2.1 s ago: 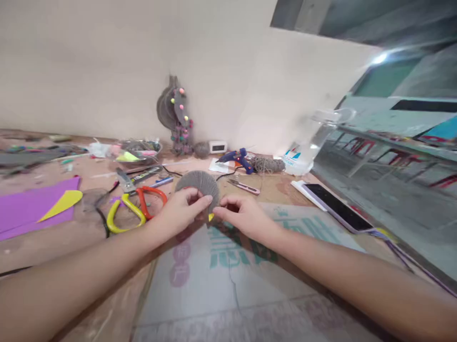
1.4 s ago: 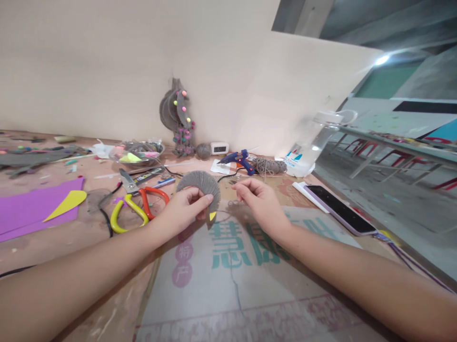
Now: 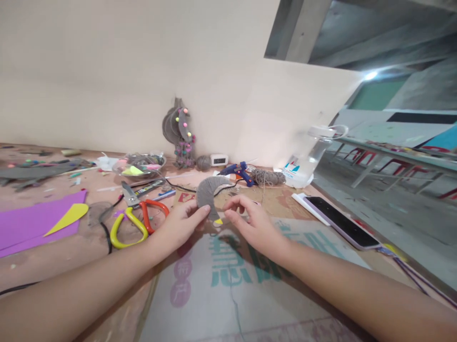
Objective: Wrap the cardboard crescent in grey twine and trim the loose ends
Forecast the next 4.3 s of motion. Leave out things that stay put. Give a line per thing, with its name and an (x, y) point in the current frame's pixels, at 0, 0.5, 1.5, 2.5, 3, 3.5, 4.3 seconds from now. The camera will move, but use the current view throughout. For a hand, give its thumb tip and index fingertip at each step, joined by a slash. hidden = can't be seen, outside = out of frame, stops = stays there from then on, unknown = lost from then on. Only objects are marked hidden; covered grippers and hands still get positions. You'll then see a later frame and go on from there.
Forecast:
twine-wrapped cardboard crescent: (206, 191) (196, 184) (195, 187) stops
blue hot glue gun: (239, 171) (239, 171) (238, 168) (254, 213) (251, 217) stops
loose strand of grey twine: (222, 213) (208, 239) (215, 242) stops
left hand: (212, 205)/(205, 221) (206, 197)/(202, 210) stops
right hand: (226, 210)/(225, 211) (216, 257)/(217, 248) (237, 175)/(241, 172) (245, 224)/(243, 223) (241, 226)/(248, 224) (239, 227)/(246, 223) (238, 226)/(242, 223)

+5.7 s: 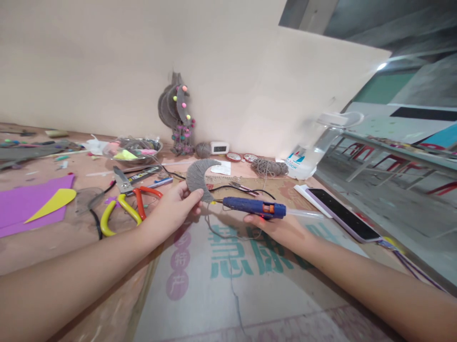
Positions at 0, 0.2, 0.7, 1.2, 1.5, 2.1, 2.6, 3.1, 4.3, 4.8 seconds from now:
blue hot glue gun: (254, 207) (254, 206) (256, 208) (255, 209) (254, 208) (255, 208) (254, 207) (254, 200) (238, 158) (239, 160)
right hand: (242, 214)/(246, 207) (242, 214)/(248, 207) (245, 216)/(250, 212) (244, 218)/(244, 208) (242, 217)/(243, 208) (242, 216)/(240, 206) (242, 215)/(241, 204) (243, 208)/(245, 206) (242, 164)/(244, 163) unknown

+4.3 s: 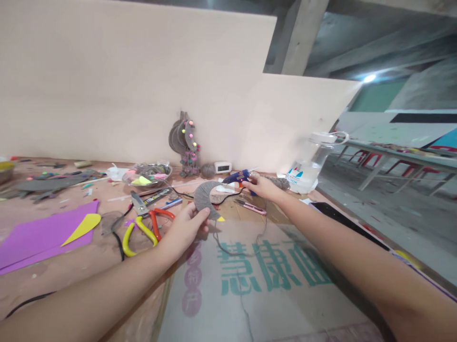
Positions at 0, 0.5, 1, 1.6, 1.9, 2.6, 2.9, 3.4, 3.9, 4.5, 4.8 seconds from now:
twine-wrapped cardboard crescent: (202, 196) (203, 195) (203, 195) (207, 201) (207, 202) (205, 191) (210, 198) stops
loose strand of grey twine: (226, 252) (226, 252) (226, 252) (217, 248) (215, 246) (224, 227) (227, 226) (231, 223) stops
left hand: (214, 207)/(209, 212) (214, 208)/(209, 213) (214, 207)/(209, 213) (212, 211)/(211, 200) (214, 211)/(219, 213) (213, 223)/(221, 204) (221, 225)/(221, 213) (223, 227)/(222, 217) (222, 225)/(218, 215) stops

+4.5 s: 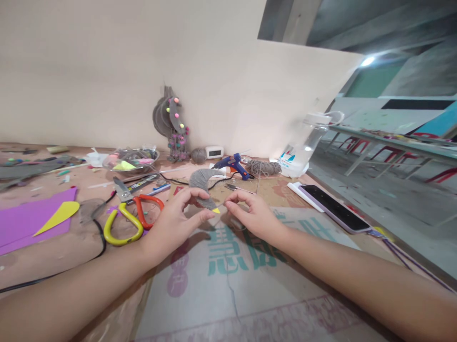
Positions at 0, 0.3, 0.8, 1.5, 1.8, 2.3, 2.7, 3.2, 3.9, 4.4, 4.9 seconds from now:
twine-wrapped cardboard crescent: (199, 181) (199, 181) (201, 183) (202, 185) (203, 183) (203, 186) (202, 185) (201, 185) (201, 185) (205, 187) (198, 182)
loose strand of grey twine: (223, 205) (222, 206) (221, 207) (216, 211) (219, 213) (220, 210) (220, 209) (221, 207) (220, 203) (217, 215) (205, 209)
left hand: (212, 209)/(207, 199) (210, 208)/(206, 200) (209, 207)/(210, 201) (202, 202)/(203, 185) (202, 203)/(208, 199) (215, 216)/(209, 203) (214, 213)/(206, 204) (215, 212)/(205, 205) (209, 206)/(205, 205) (206, 202)/(203, 181) (208, 199)/(208, 197)
right hand: (228, 203)/(227, 208) (227, 203)/(227, 208) (225, 205)/(222, 209) (218, 216)/(216, 207) (222, 210)/(222, 214) (225, 207)/(223, 212) (225, 207)/(224, 213) (225, 206)/(224, 212) (230, 199)/(219, 198) (218, 217)/(218, 217) (229, 198)/(224, 204)

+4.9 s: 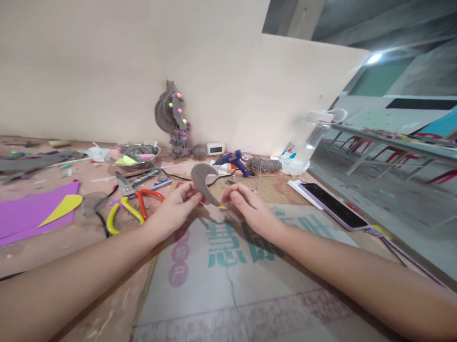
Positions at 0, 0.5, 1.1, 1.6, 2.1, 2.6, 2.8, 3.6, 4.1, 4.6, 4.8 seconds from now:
twine-wrapped cardboard crescent: (199, 178) (205, 219) (214, 192) (217, 184) (221, 175) (200, 186) (198, 182) (190, 178) (197, 179) stops
loose strand of grey twine: (206, 204) hidden hidden hidden hidden hidden hidden (213, 211) (206, 219) stops
left hand: (209, 194)/(209, 192) (217, 217)/(220, 212) (203, 186)/(206, 195) (189, 180)/(191, 192) (205, 193)/(199, 200) (212, 198)/(213, 197) (207, 191)/(208, 195) (201, 184)/(196, 202) (204, 188)/(197, 206) stops
right hand: (230, 193)/(225, 200) (219, 213)/(223, 221) (230, 193)/(233, 202) (235, 189)/(236, 196) (240, 183)/(238, 191) (219, 196)/(223, 206) (220, 194)/(222, 209) (220, 214)/(220, 220) (246, 175)/(243, 175) (241, 171)/(239, 158) (234, 166)/(235, 162)

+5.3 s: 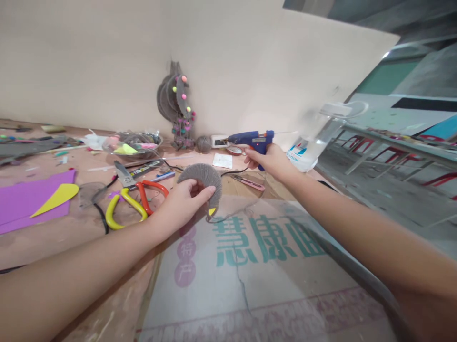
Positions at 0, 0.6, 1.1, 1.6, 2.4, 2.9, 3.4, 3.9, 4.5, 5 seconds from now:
twine-wrapped cardboard crescent: (204, 174) (194, 169) stops
blue hot glue gun: (254, 140) (268, 198) (257, 206) stops
left hand: (215, 187)/(207, 198) (207, 180)/(200, 197) stops
right hand: (247, 151)/(248, 158) (252, 208)/(253, 210) (244, 217)/(256, 217) (241, 218)/(251, 216) (241, 216)/(255, 217) (241, 218)/(252, 218) (240, 217)/(251, 217) (240, 218)/(252, 218) (242, 216)/(254, 216) (242, 214)/(252, 214)

